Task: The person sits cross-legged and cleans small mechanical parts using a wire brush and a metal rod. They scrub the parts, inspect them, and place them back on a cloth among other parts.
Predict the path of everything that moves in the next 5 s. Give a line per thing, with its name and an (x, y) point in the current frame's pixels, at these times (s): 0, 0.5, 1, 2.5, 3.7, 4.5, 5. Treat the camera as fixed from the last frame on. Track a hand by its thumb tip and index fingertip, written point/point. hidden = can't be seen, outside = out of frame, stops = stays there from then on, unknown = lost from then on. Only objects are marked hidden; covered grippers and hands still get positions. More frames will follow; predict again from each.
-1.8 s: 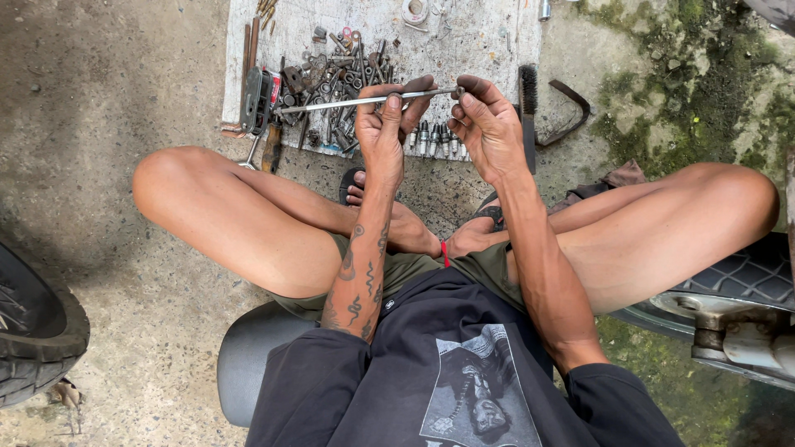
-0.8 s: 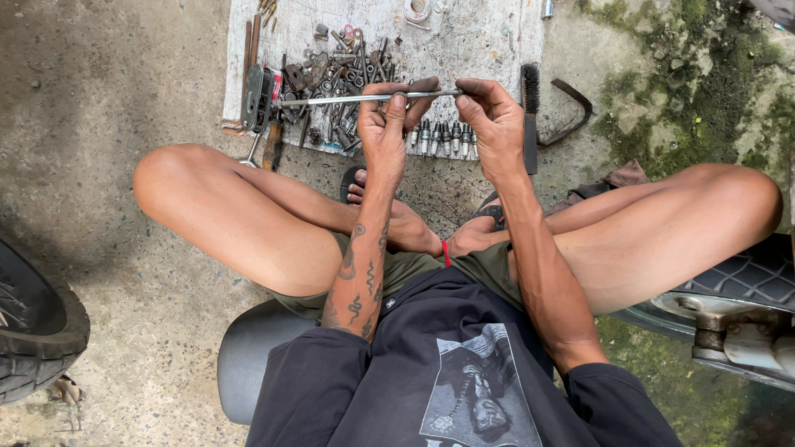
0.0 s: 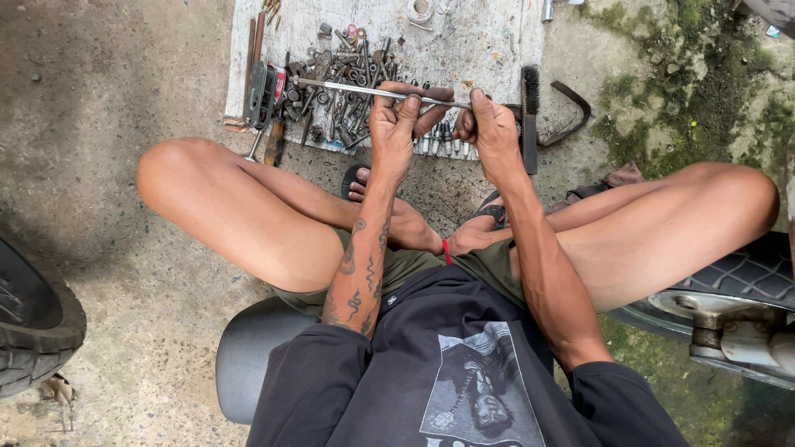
long thin metal rod: (379, 93) (377, 93) (447, 94) hidden hidden hidden hidden
left hand: (419, 97)/(415, 96) (417, 98)/(413, 98) (435, 102)/(435, 79) (440, 115)/(454, 114) (424, 104)/(429, 130) (441, 113)/(448, 109) (444, 111)/(450, 110)
right hand: (476, 92)/(469, 129) (468, 96)/(466, 133) (456, 108)/(470, 118) (453, 123)/(448, 107) (450, 109)/(451, 97) (451, 111)/(452, 101) (455, 106)/(458, 106)

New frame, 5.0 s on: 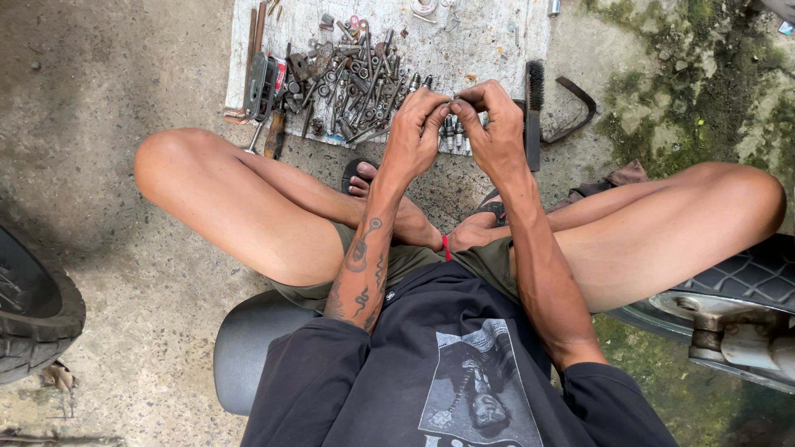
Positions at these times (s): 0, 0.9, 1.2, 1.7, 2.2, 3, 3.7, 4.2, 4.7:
left hand: (445, 106)/(452, 105) (447, 107)/(452, 103) (447, 106)/(452, 103) (456, 114)/(461, 107) (432, 103)/(445, 112) (361, 108)/(367, 114) (374, 122)/(361, 97) (372, 135)/(377, 112) (373, 129)/(380, 112)
right hand: (456, 100)/(459, 101) (453, 100)/(461, 98) (456, 106)/(460, 101) (464, 97)/(474, 122) (464, 90)/(458, 92) (399, 106)/(390, 106) (403, 92)/(384, 73) (415, 96)/(399, 93) (413, 91)/(401, 93)

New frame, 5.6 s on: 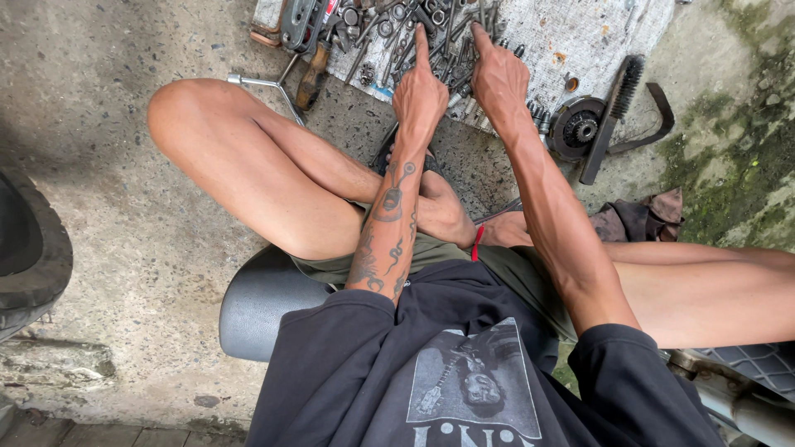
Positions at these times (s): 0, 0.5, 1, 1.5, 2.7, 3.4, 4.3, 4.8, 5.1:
left hand: (430, 83)/(412, 26) (427, 72)/(415, 16) (423, 71)/(404, 13) (411, 72)/(377, 21) (414, 76)/(401, 40) (400, 67)/(377, 32) (386, 71)/(362, 36) (388, 68)/(352, 24) (395, 69)/(369, 32)
right hand: (494, 51)/(480, 26) (468, 54)/(450, 35) (459, 45)/(436, 31) (460, 22)/(439, 6) (449, 12)/outside outside (416, 7)/outside outside (430, 28)/(416, 21)

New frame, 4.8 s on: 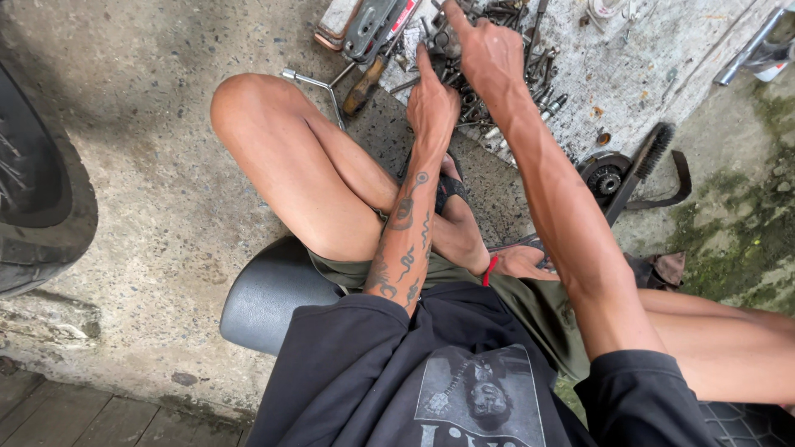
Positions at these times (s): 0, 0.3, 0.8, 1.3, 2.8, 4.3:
left hand: (442, 92)/(416, 44) (447, 94)/(429, 55) (452, 99)/(430, 49) (467, 98)/(478, 54) (466, 104)/(456, 53) (467, 126)/(473, 107)
right hand: (476, 31)/(454, 0) (489, 63)/(476, 54) (480, 59)/(474, 9) (507, 67)/(500, 25) (504, 38)/(481, 25) (504, 160)/(492, 143)

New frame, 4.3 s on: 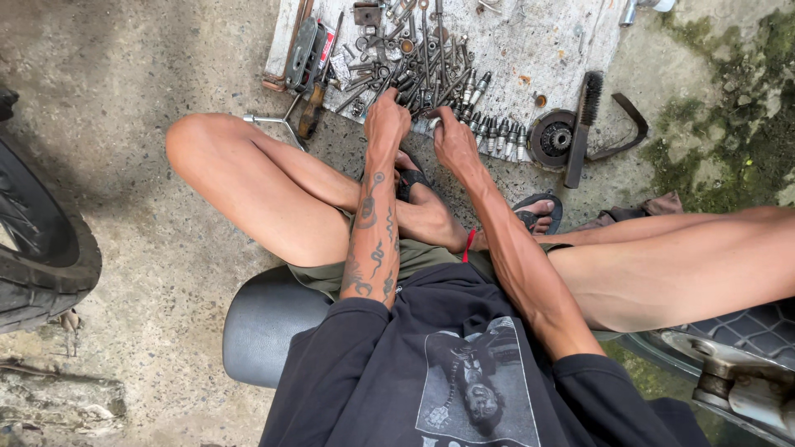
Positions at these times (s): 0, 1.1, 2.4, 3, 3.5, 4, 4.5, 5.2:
small metal nut: hidden hidden (462, 97) (461, 96) (465, 99) (458, 100) (454, 118) hidden
left hand: (401, 114)/(405, 99) (398, 110)/(390, 93) (429, 103)/(435, 92) (449, 106)/(461, 92) (454, 106)/(463, 96) (450, 108)/(460, 105) (405, 102)/(406, 106) (426, 127)/(429, 110)
right hand: (437, 129)/(424, 118) (444, 98)/(441, 107) (465, 99)/(465, 98) (463, 98)/(464, 95) (469, 100)/(467, 96) (461, 103)/(461, 99) (447, 126)/(446, 115) (450, 120)/(455, 100)

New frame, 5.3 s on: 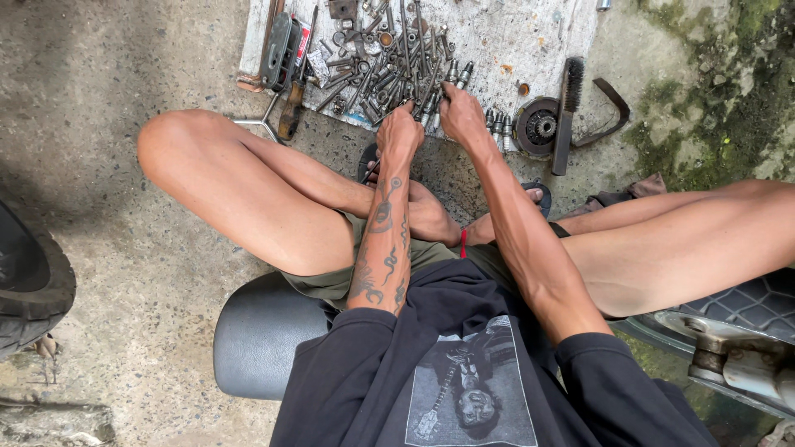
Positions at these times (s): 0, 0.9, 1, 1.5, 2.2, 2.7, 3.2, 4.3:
left hand: (410, 120)/(411, 102) (412, 113)/(408, 90) (410, 113)/(409, 84) (407, 112)/(397, 79) (403, 111)/(398, 84) (397, 100)/(388, 67) (396, 103)/(376, 65) (397, 106)/(387, 76)
right hand: (442, 104)/(437, 83) (453, 78)/(442, 60) (446, 85)/(443, 58) (437, 72)/(417, 57) (419, 83)/(401, 71) (417, 71)/(399, 51) (423, 75)/(404, 49) (419, 62)/(406, 67)

